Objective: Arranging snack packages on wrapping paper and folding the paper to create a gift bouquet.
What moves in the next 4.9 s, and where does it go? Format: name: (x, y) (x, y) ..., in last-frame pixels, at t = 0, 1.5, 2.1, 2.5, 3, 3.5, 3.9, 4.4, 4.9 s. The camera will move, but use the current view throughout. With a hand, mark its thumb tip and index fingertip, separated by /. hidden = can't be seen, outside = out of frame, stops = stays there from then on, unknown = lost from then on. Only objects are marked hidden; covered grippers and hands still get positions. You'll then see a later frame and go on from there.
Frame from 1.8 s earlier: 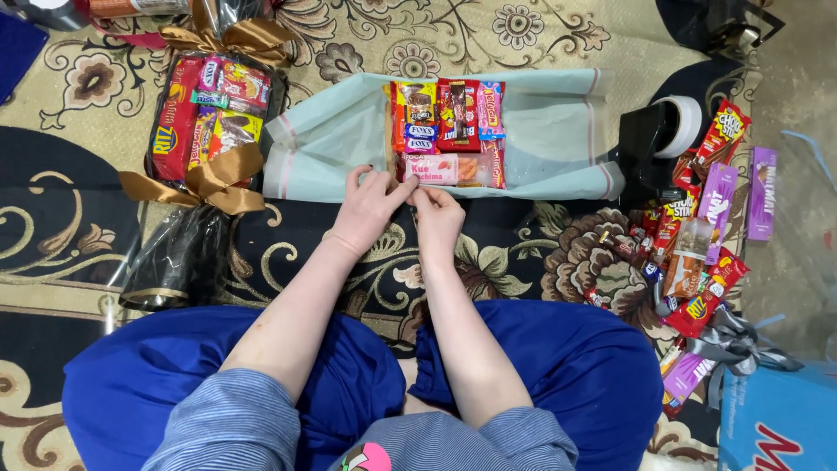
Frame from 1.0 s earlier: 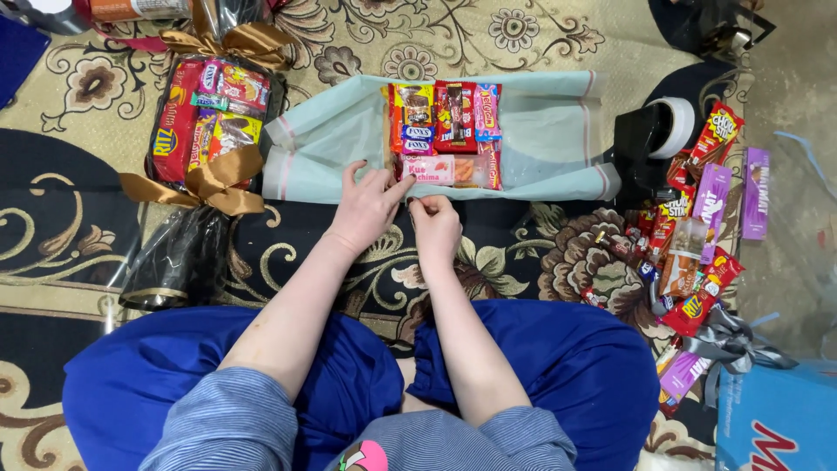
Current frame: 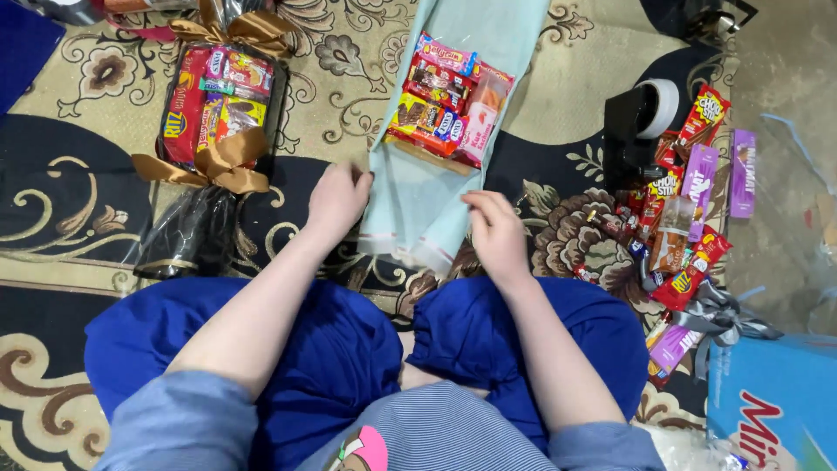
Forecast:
snack bouquet in mint wrapping paper: (447, 107) (456, 125) (456, 124) (457, 125) (461, 125) (464, 128) (460, 133) stops
left hand: (366, 178)/(357, 180) (373, 187)/(397, 182) (375, 212)/(401, 188) (394, 217)/(417, 189) (388, 199)/(411, 180) (393, 196)/(418, 190) (405, 202)/(426, 202) (415, 203)/(429, 197) (431, 201)/(427, 200)
right hand: (474, 214)/(459, 202) (483, 223)/(464, 200) (464, 239)/(460, 203) (465, 241)/(460, 205) (476, 231)/(459, 212) (474, 224)/(450, 211) (465, 220)/(454, 217) (447, 227)/(453, 229) (460, 218)/(467, 204)

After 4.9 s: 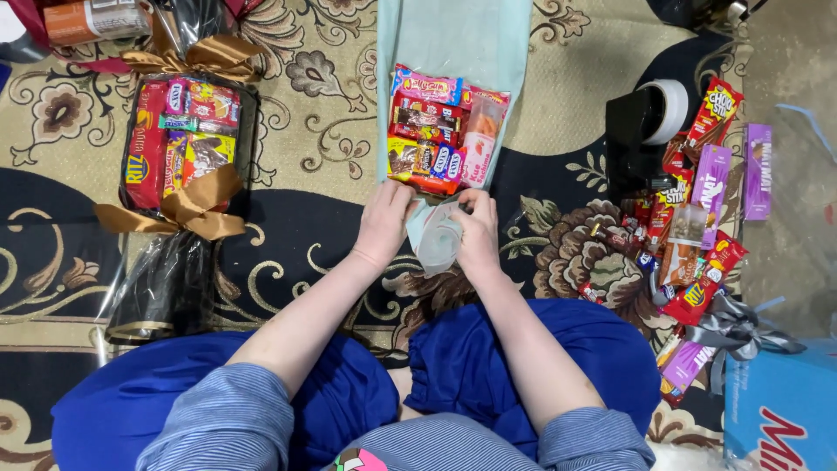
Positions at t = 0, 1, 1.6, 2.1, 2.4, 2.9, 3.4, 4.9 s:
snack bouquet in mint wrapping paper: (445, 131) (445, 129) (443, 129) (445, 126) (442, 127) (446, 128) (448, 150) (450, 157)
left hand: (418, 200)/(413, 198) (417, 211)/(424, 208) (416, 219)/(433, 204) (415, 225)/(418, 192) (412, 216)/(428, 200) (410, 181)/(422, 194) (430, 233)/(417, 217) (435, 232)/(420, 225)
right hand: (448, 214)/(454, 199) (437, 233)/(440, 200) (438, 231)/(451, 201) (438, 230)/(446, 198) (437, 235)/(439, 199) (440, 232)/(434, 207) (442, 246)/(442, 219) (460, 218)/(445, 235)

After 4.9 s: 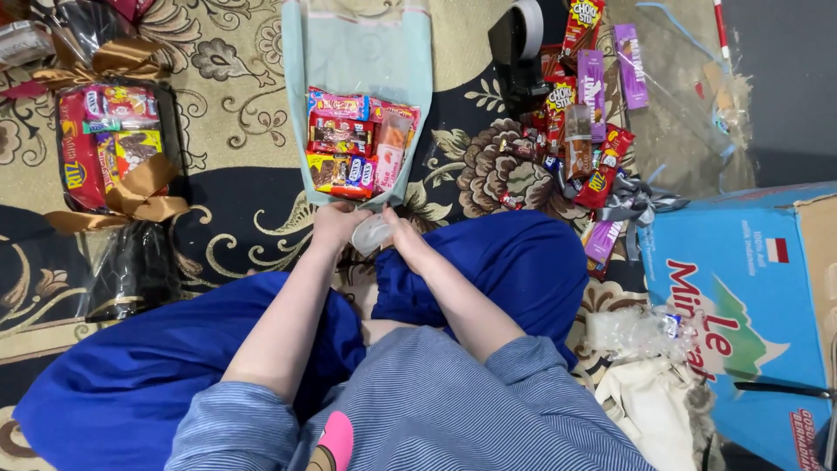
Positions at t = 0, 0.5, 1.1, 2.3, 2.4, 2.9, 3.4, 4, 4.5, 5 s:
gray satin ribbon: (636, 201) (636, 201) (636, 201) (587, 197) (575, 192) (512, 207) (634, 218) hidden hidden (605, 249)
purple Matmat snack pack: (603, 239) (603, 239) (603, 239) (556, 209) (506, 218) (460, 183) (601, 183) (615, 242) (624, 281) (624, 281)
flat red snack box: hidden hidden hidden (574, 154) (574, 154) (574, 154) (574, 154) hidden hidden (609, 168)
left hand: (368, 215)/(355, 210) (364, 212)/(354, 207) (376, 219)/(352, 199) (364, 235)/(352, 212) (363, 236)/(353, 212) (362, 235)/(350, 212) (361, 233)/(347, 205) (361, 225)/(349, 213) stops
right hand: (371, 202)/(371, 217) (377, 190)/(374, 219) (383, 196)/(361, 209) (616, 212)/(633, 200) (638, 208)/(663, 184) (560, 197)/(555, 180) (756, 225)/(769, 193) (552, 99)/(549, 92) (555, 97)/(557, 101) (533, 141)/(535, 140)

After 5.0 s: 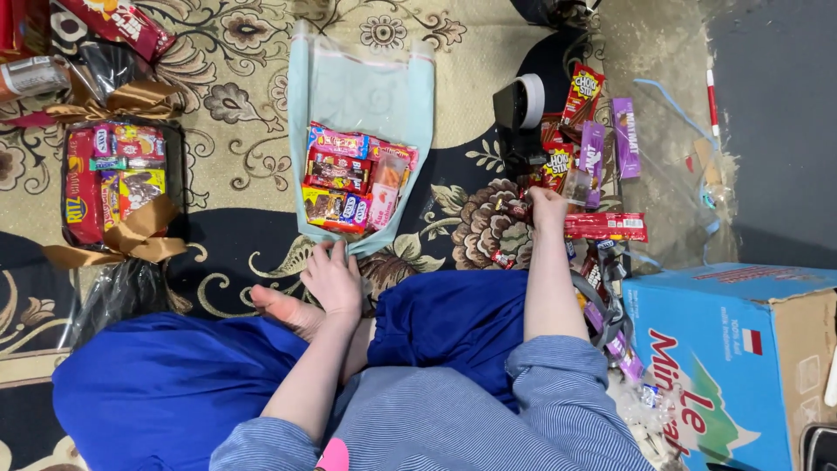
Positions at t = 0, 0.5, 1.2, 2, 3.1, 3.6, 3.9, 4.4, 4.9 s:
snack bouquet in mint wrapping paper: (356, 178) (354, 173) (354, 168) (357, 171) (357, 167) (362, 172) (364, 170) (360, 167) (363, 156)
flat red snack box: (605, 226) (569, 226) stops
left hand: (355, 259)/(346, 246) (354, 255)/(340, 241) (355, 253)/(335, 234) (356, 255)/(326, 235) (355, 246)/(352, 243) (354, 247)/(354, 245) (358, 249)/(356, 245) (357, 248)/(351, 245) (359, 241)/(355, 236)
right hand: (534, 190)/(536, 189) (386, 221)/(385, 217) (354, 237)/(357, 246) (360, 244)/(360, 241) (367, 246)/(368, 240) (367, 248)/(377, 249) (368, 248)/(372, 249) (414, 220)/(404, 218) (385, 234)/(379, 226)

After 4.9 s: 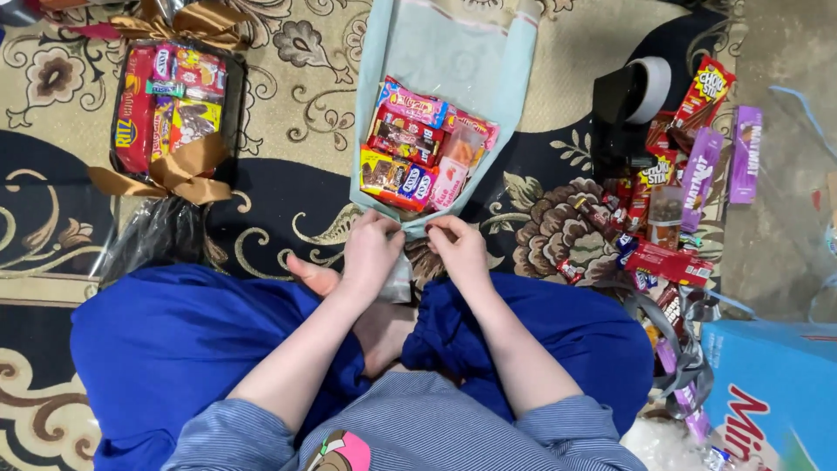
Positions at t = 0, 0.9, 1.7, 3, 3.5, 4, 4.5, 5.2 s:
right hand: (433, 234)/(427, 225) (429, 253)/(417, 240) (426, 240)/(423, 238) (416, 231)/(416, 228) (426, 217)/(426, 219) (433, 221)/(431, 222) (425, 239)/(425, 240) (420, 235)/(420, 232)

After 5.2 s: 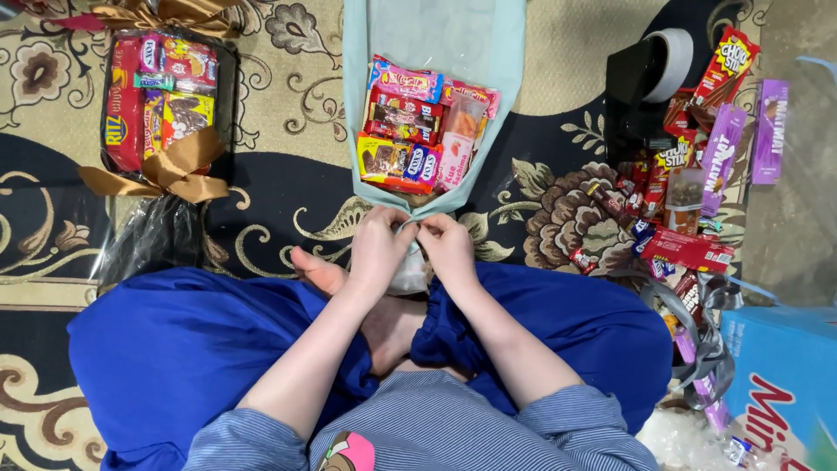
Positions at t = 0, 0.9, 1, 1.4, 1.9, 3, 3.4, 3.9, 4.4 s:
left hand: (412, 230)/(407, 227) (409, 233)/(402, 225) (408, 232)/(404, 225) (390, 196)/(385, 211) (378, 86)/(353, 72) (463, 179)/(492, 150) (415, 237)/(389, 219) (395, 195)/(365, 162) (390, 180)/(368, 178)
right hand: (418, 231)/(418, 228) (424, 230)/(421, 228) (418, 230)/(420, 229) (446, 216)/(443, 215) (491, 160)/(495, 130) (498, 171)/(492, 166) (489, 181)/(497, 141) (463, 186)/(489, 166) (460, 186)/(479, 179)

